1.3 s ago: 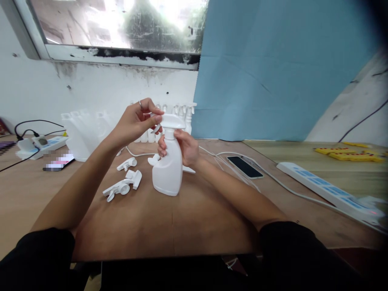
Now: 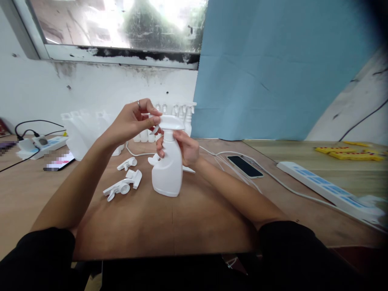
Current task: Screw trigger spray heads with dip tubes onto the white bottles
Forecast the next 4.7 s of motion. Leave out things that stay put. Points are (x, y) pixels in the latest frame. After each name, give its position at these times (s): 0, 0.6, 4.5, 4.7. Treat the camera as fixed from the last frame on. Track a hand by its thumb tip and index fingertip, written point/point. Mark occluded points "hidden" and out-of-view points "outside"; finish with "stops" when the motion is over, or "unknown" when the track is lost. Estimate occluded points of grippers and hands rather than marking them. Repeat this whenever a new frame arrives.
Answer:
white bottle with spray head: (169, 162) (168, 163) (188, 131) (188, 131)
left hand: (165, 121)/(155, 120) (162, 121)/(157, 118) (107, 146)/(108, 132) (127, 153)/(129, 143)
right hand: (174, 132)/(162, 134) (175, 134)/(164, 137) (187, 125)/(190, 123) (187, 125)/(191, 124)

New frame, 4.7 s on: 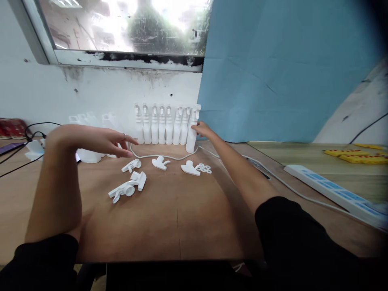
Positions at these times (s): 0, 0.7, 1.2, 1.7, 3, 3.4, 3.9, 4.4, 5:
white trigger spray head: (159, 164) (160, 167) (189, 194) (186, 195) (189, 195) stops
thin translucent dip tube: hidden hidden hidden (235, 181) (235, 181) (236, 183) (236, 185) (235, 189) (222, 157)
small white ring gasket: hidden (207, 169) (206, 170) (185, 188) (188, 189) hidden hidden hidden hidden
left hand: (133, 156)/(134, 145) (158, 170)/(163, 162) (187, 200)/(186, 187) (188, 200)/(182, 185) (188, 201)/(182, 196) (188, 200)/(186, 192) (188, 200)/(189, 191) stops
right hand: (191, 128)/(195, 126) (211, 173)/(208, 173) (206, 171)/(205, 171) (193, 195)/(183, 191) (191, 204)/(188, 195) (202, 177)/(198, 170) (228, 173)/(225, 167) (222, 173)/(225, 171) (213, 179)/(211, 180)

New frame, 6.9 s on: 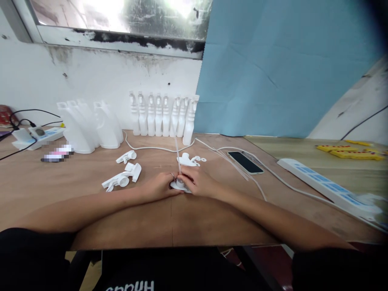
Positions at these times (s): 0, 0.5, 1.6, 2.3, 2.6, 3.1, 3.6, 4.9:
white trigger spray head: (180, 186) (184, 171) (190, 160) (328, 37) (329, 42) (235, 65) (183, 111) (171, 112)
white plastic bottle: (75, 130) (75, 130) (74, 130) (124, 126) (129, 130) (154, 139) (175, 164) (170, 163)
thin translucent dip tube: (177, 150) (182, 141) (160, 146) (235, 86) (233, 88) (201, 103) hidden hidden
left hand: (181, 193)/(177, 187) (188, 178)/(183, 166) (83, 116)/(67, 117) (147, 123)/(141, 99) (151, 133)/(151, 110) (176, 139)/(173, 118) (198, 151)/(186, 141) (170, 111)/(166, 108)
right hand: (179, 176)/(183, 182) (184, 180)/(185, 171) (192, 162)/(192, 162) (345, 38)/(330, 56) (344, 49)/(330, 66) (249, 54)/(242, 72) (189, 112)/(186, 113) (180, 112)/(164, 126)

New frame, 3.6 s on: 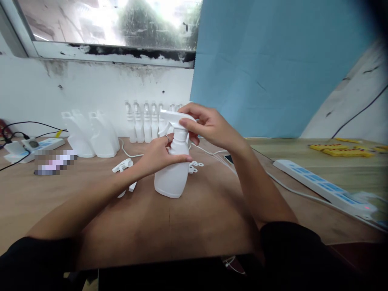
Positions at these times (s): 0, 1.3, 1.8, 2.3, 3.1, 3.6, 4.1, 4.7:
white trigger spray head: (176, 120) (163, 122) (165, 123) (165, 124) (164, 125) (166, 124) (169, 124) (156, 93)
white plastic bottle: (172, 171) (164, 173) (165, 174) (164, 174) (165, 174) (167, 175) (169, 175) (164, 129)
left hand: (193, 158)/(182, 148) (163, 121)/(159, 117) (163, 121)/(160, 118) (163, 122)/(160, 119) (162, 123)/(160, 120) (144, 105)/(148, 114) (147, 175)/(157, 166) (167, 133)/(158, 128)
right hand: (181, 121)/(179, 122) (173, 122)/(158, 135) (166, 132)/(161, 134) (163, 133)/(158, 135) (162, 137)/(159, 137) (165, 147)/(157, 145) (161, 147)/(156, 145) (191, 145)/(193, 131)

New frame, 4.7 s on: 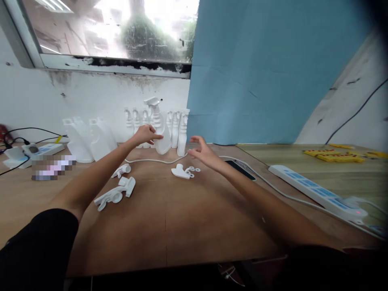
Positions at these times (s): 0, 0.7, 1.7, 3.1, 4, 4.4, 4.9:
white trigger spray head: (153, 103) (177, 117) stops
white trigger spray head: (181, 172) (181, 172) (183, 173) (169, 201) stops
white plastic bottle: (161, 136) (173, 141) stops
small white ring gasket: hidden (197, 170) (196, 171) (170, 193) (170, 193) hidden hidden
left hand: (164, 140)/(156, 135) (178, 141)/(169, 140) (183, 168)/(179, 167) (168, 206)/(167, 198) (169, 205)/(168, 199) (169, 205)/(169, 196) (168, 204)/(171, 194)
right hand: (187, 151)/(189, 138) (199, 172)/(196, 172) (198, 171)/(198, 172) (172, 209)/(170, 196) (173, 209)/(170, 200) (177, 208)/(171, 196) unknown

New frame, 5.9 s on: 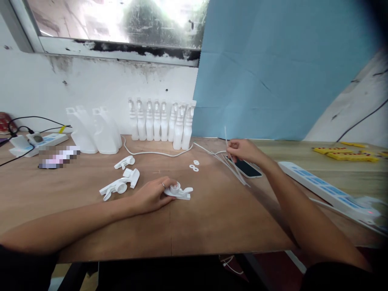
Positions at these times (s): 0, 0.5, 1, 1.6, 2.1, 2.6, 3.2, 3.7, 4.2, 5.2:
white trigger spray head: (178, 192) (178, 192) (178, 192) (177, 192) (178, 193) (178, 193) (177, 193) (178, 193) (176, 176) (205, 109)
thin translucent dip tube: (229, 150) (216, 143) (177, 142) (179, 144) (177, 145) (174, 149) (170, 148) (164, 150) (159, 146) (182, 129)
left hand: (173, 197)/(176, 187) (173, 197)/(178, 186) (174, 198)/(177, 188) (175, 198)/(176, 190) (175, 198)/(175, 191) (175, 198)/(174, 191) (174, 199)/(175, 189) (175, 198)/(175, 191) (176, 181)/(171, 176) (111, 118)/(99, 114)
right hand: (226, 152)/(226, 153) (199, 151)/(194, 152) (174, 149)/(185, 165) (174, 150)/(186, 165) (172, 152)/(186, 166) (171, 155)/(185, 169) (169, 155)/(180, 170) (160, 158)/(173, 172) (168, 158)/(166, 154) (208, 109)/(216, 109)

